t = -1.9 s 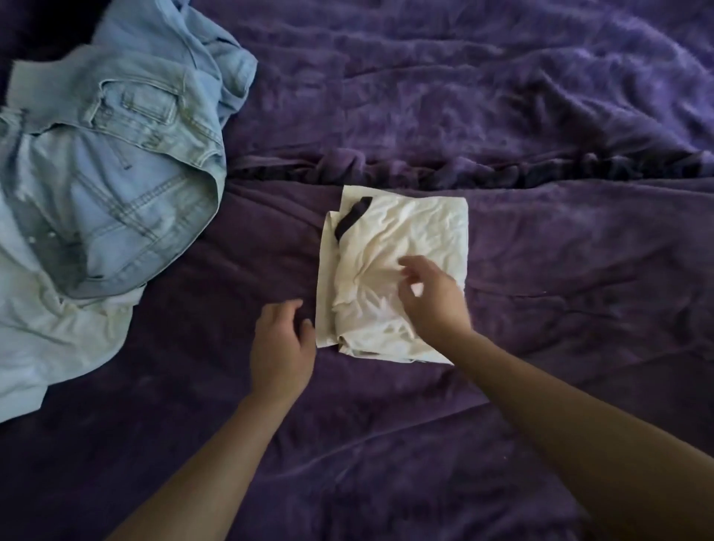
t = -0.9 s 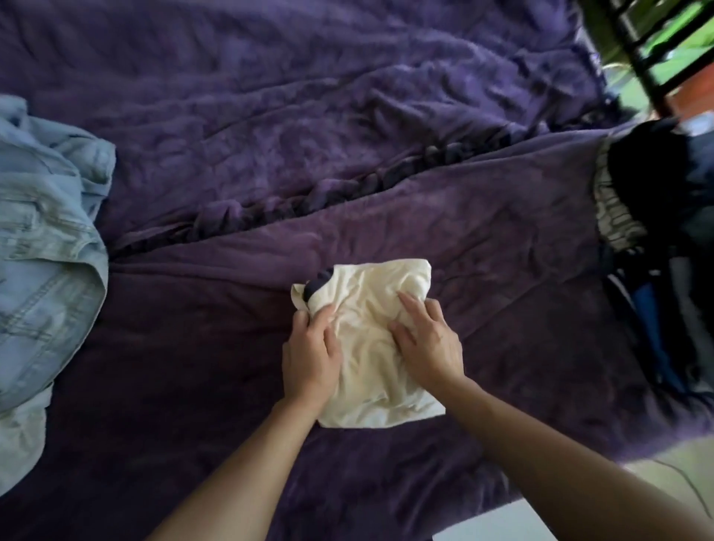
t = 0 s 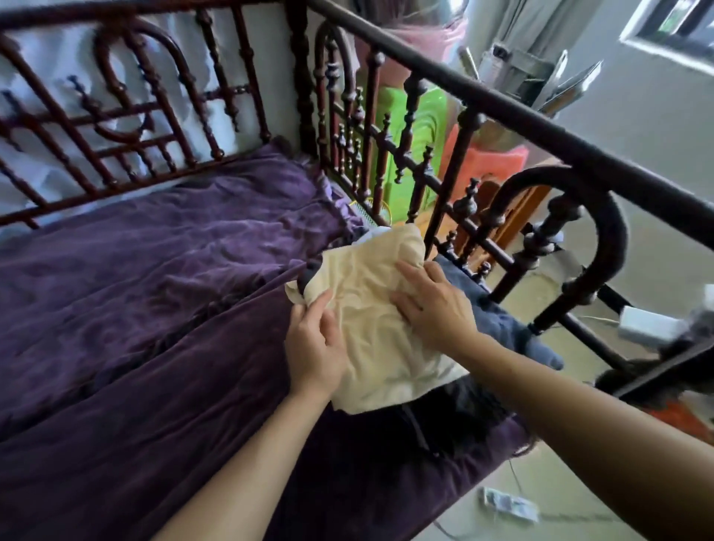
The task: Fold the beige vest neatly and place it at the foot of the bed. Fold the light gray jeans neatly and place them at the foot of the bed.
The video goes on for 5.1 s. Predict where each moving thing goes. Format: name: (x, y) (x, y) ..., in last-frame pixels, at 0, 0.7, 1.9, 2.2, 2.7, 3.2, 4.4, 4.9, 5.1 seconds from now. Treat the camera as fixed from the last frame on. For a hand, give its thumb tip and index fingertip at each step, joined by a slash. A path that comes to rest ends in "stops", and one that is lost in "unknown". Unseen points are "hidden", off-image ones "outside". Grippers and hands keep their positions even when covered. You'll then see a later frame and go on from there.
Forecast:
beige vest with dark trim: (374, 318) (375, 261) stops
left hand: (329, 310)/(331, 292) (375, 277)/(354, 253) (259, 506)/(256, 498) outside unknown
right hand: (394, 292)/(399, 260) (387, 255)/(393, 233) (321, 395)/(320, 389) (178, 524)/(187, 511) outside outside outside outside outside

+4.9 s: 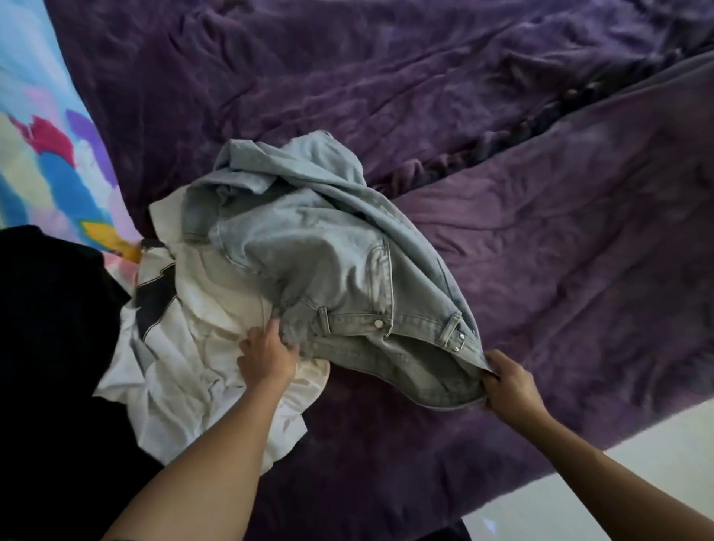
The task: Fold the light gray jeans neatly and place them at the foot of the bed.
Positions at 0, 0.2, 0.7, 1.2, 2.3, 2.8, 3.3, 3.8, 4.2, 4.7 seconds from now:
light gray-blue jeans: (340, 268) (350, 269) (351, 319) hidden hidden outside outside outside outside (648, 235)
left hand: (293, 342)/(277, 322) (285, 331)/(291, 338) (140, 332)/(136, 360) unknown
right hand: (487, 378)/(475, 371) (513, 366)/(501, 366) (552, 331)/(558, 340) unknown

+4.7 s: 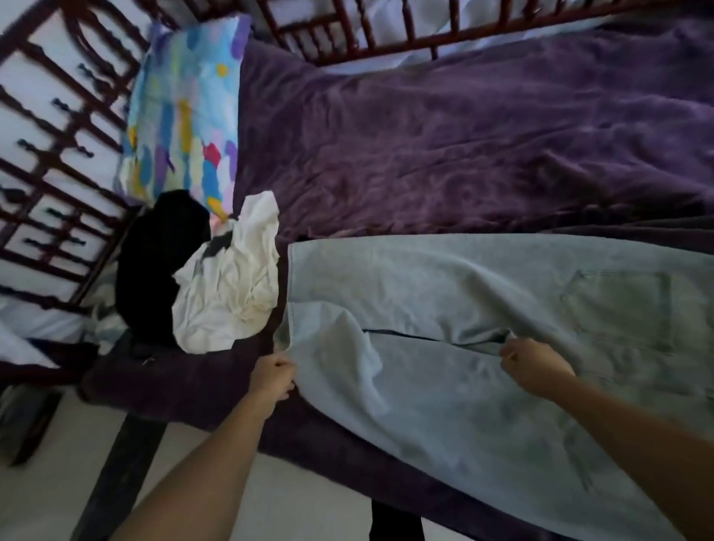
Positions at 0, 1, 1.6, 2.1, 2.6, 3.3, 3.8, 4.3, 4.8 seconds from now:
light gray-blue jeans: (491, 351) (429, 320) (433, 345) (454, 354) (462, 355) (486, 339) (517, 286) (487, 296) (474, 289)
left hand: (292, 368)/(298, 365) (295, 242)/(291, 240) (258, 331)/(254, 347) (270, 380)/(249, 366) (401, 461)/(411, 450) (429, 412)/(431, 405) (448, 232)/(441, 232) (408, 332)/(405, 313) (312, 367)/(314, 329)
right hand: (505, 358)/(500, 358) (382, 294)/(391, 267) (375, 399)/(386, 377) (389, 421)/(402, 389) (524, 476)/(526, 432) outside outside (633, 305)/(640, 281) (479, 321)/(476, 303)

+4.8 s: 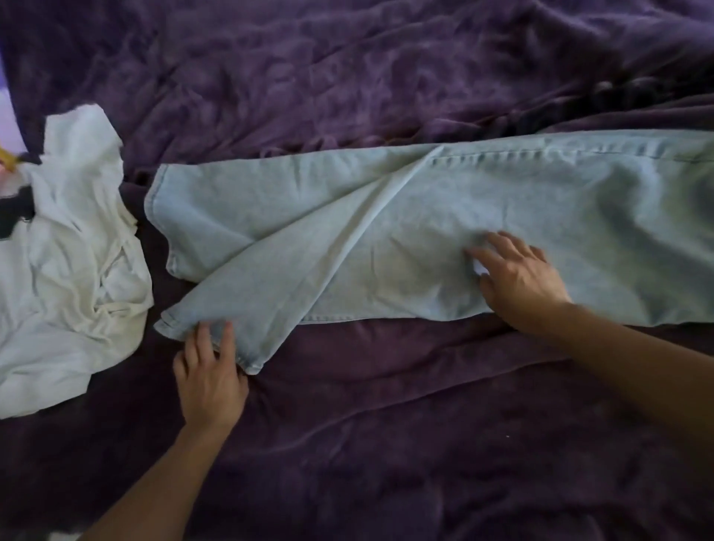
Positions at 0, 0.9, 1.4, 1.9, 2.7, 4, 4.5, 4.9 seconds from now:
light gray-blue jeans: (457, 229) (372, 222) (406, 222) (553, 232) (583, 219) (450, 219) (374, 221) (376, 227)
left hand: (238, 390)/(227, 332) (162, 217)/(175, 230) (248, 183)/(244, 157) (473, 300)/(456, 273) (556, 299)/(550, 281) (456, 301)/(460, 282) (281, 304)/(278, 294) (355, 236)/(324, 205)
right hand: (480, 279)/(470, 252) (283, 243)/(293, 203) (371, 241)/(387, 216) (601, 300)/(601, 280) outside (533, 175)/(549, 137) (356, 267)/(344, 237) (418, 221)/(445, 183)

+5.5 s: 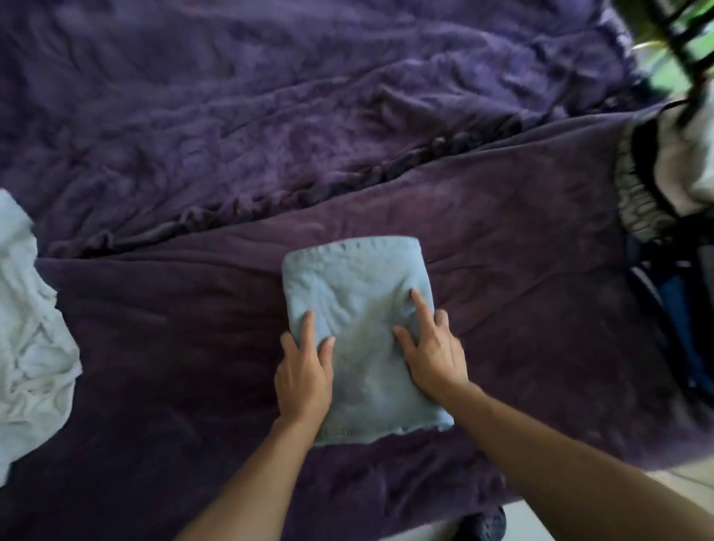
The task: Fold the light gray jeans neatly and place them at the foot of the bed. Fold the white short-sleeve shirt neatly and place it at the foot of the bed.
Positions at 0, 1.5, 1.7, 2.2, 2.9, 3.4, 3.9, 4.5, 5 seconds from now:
light gray-blue jeans: (363, 335) outside outside outside stops
white short-sleeve shirt with black print: (31, 346) (31, 346) (31, 346) (31, 346) (31, 346) (31, 346) (31, 346) (24, 348) outside
left hand: (335, 345)/(313, 319) outside outside outside outside outside outside outside outside
right hand: (394, 326)/(413, 287) outside outside outside outside outside outside (38, 368)/(82, 352) outside

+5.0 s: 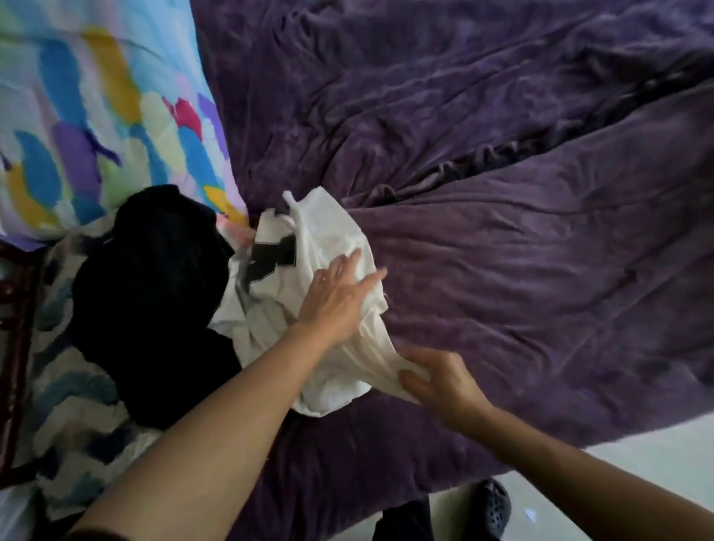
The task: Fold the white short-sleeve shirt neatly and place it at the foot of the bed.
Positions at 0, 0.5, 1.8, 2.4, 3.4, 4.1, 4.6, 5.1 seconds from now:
white short-sleeve shirt with black print: (312, 301) (432, 359) hidden hidden outside (652, 251) (628, 254) (616, 231)
left hand: (355, 301)/(375, 275) (442, 362)/(447, 371) unknown
right hand: (406, 376)/(400, 375) (598, 353)/(596, 356) unknown

